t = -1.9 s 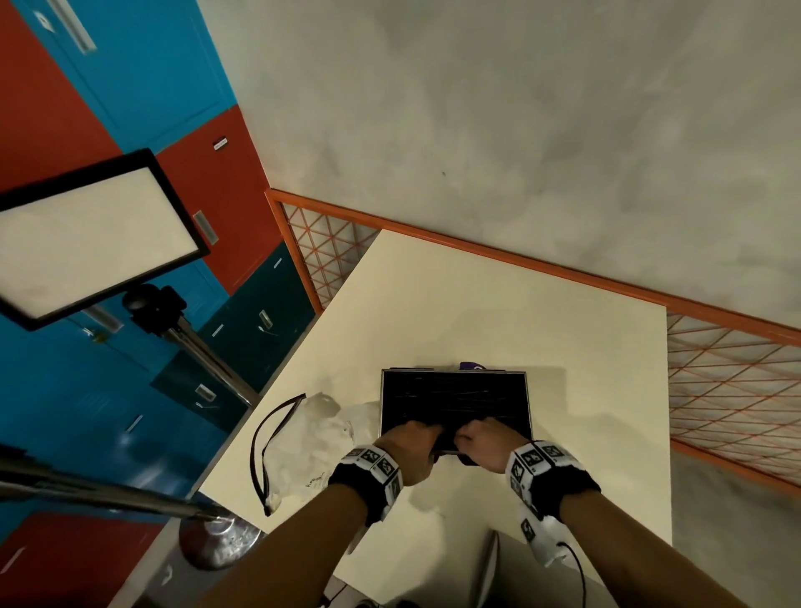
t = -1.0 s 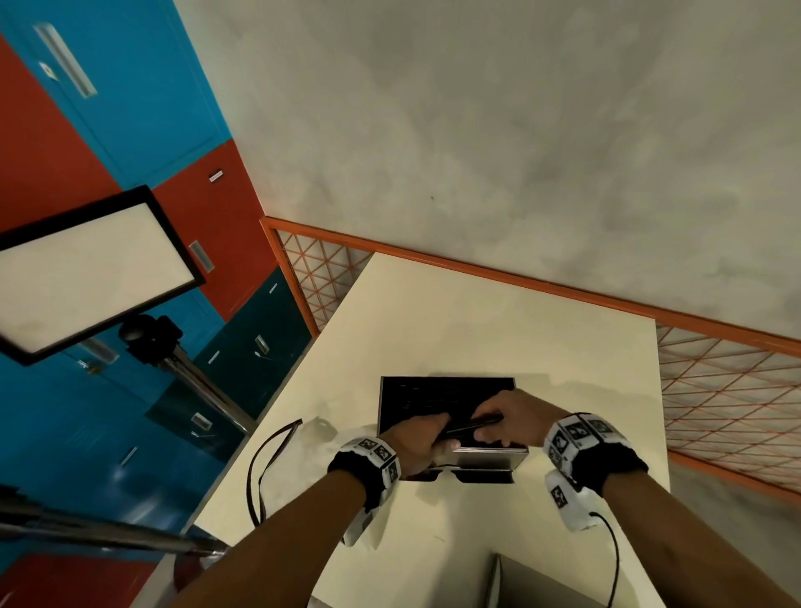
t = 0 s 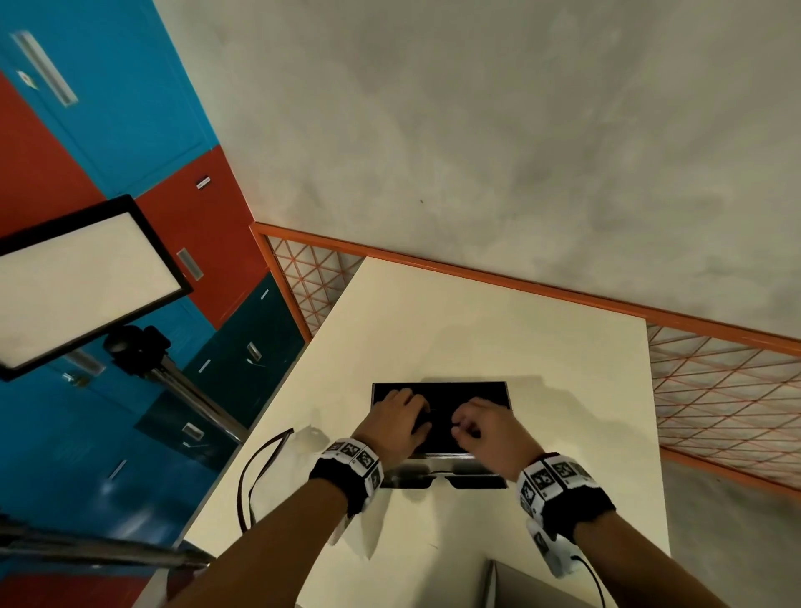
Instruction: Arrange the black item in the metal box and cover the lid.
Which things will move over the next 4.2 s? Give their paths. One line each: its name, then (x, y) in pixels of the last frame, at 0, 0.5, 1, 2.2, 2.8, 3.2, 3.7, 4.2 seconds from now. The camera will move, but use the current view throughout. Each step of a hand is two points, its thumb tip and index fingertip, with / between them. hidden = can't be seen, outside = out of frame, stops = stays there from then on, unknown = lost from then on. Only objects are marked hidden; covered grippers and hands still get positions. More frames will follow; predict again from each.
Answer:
rectangular metal box: (442, 432) (444, 429) (445, 448) (445, 443) (443, 429) (442, 431) (443, 432) (444, 439)
bundle of black straws: (442, 414) (446, 413) (445, 443) (445, 439) (443, 416) (440, 415) (443, 416) (455, 425)
left hand: (428, 424)/(423, 408) (433, 435)/(429, 434) (421, 496)/(427, 478) (420, 496)/(417, 477) (437, 473)/(427, 455) (444, 472)/(435, 394) (442, 474)/(431, 432) (454, 492)/(447, 409)
right hand: (456, 430)/(455, 425) (444, 473)/(439, 450) (454, 507)/(444, 485) (444, 510)/(453, 503) (445, 477)/(449, 478) (442, 476)/(440, 403) (446, 476)/(443, 436) (450, 493)/(450, 449)

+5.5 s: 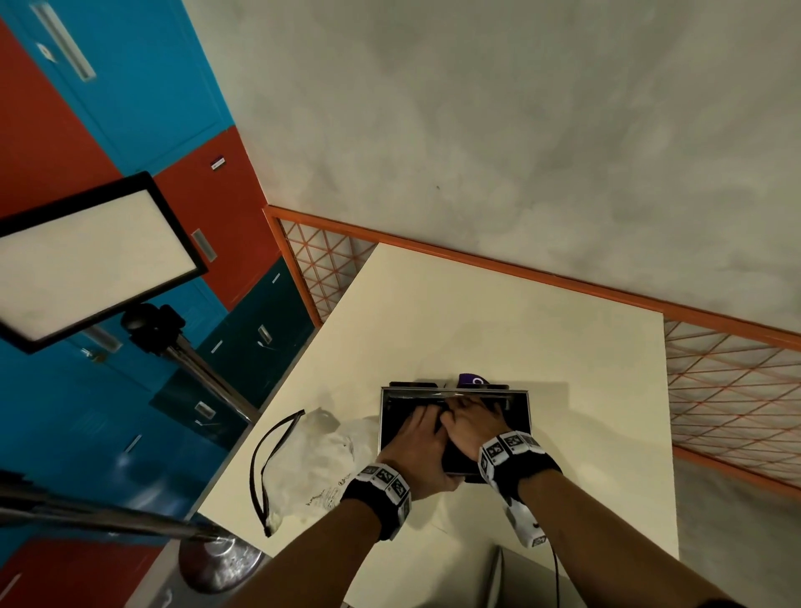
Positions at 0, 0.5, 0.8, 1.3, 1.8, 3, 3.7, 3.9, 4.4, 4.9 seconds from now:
rectangular metal box: (456, 431) (455, 431) (455, 417) (455, 414) (453, 418) (439, 400) (451, 411) stops
bundle of black straws: (453, 426) (453, 425) (455, 398) (456, 401) (448, 400) (448, 400) (451, 398) (450, 396) (448, 407) (447, 409)
left hand: (461, 476)/(453, 420) (461, 480)/(449, 421) (460, 451)/(457, 403) (446, 466)/(433, 437) (389, 395)/(375, 398) (373, 427)/(371, 422) (387, 403)/(378, 398) stops
right hand: (447, 415)/(448, 414) (443, 417)/(448, 413) (457, 419)/(456, 405) (449, 457)/(457, 439) (520, 411)/(533, 419) (513, 385)/(513, 374) (412, 428)/(425, 443) (412, 420)/(425, 430) (476, 390)/(498, 382) (474, 386)/(493, 384)

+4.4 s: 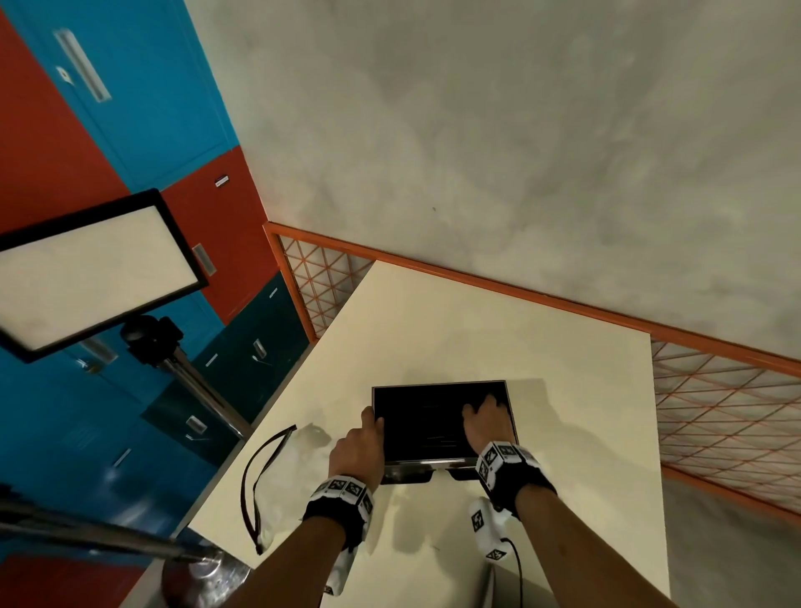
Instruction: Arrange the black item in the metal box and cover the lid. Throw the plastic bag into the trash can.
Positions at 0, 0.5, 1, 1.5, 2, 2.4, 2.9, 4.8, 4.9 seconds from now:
bundle of black straws: (442, 421) (440, 423) (442, 422) (439, 415) (443, 403) (445, 402) (440, 408) stops
right hand: (469, 405)/(491, 397) (467, 401)/(486, 400) (472, 416)/(495, 405) (465, 408)/(486, 395) (404, 422)/(416, 432) (402, 424)/(407, 404) (501, 388)/(509, 400) unknown

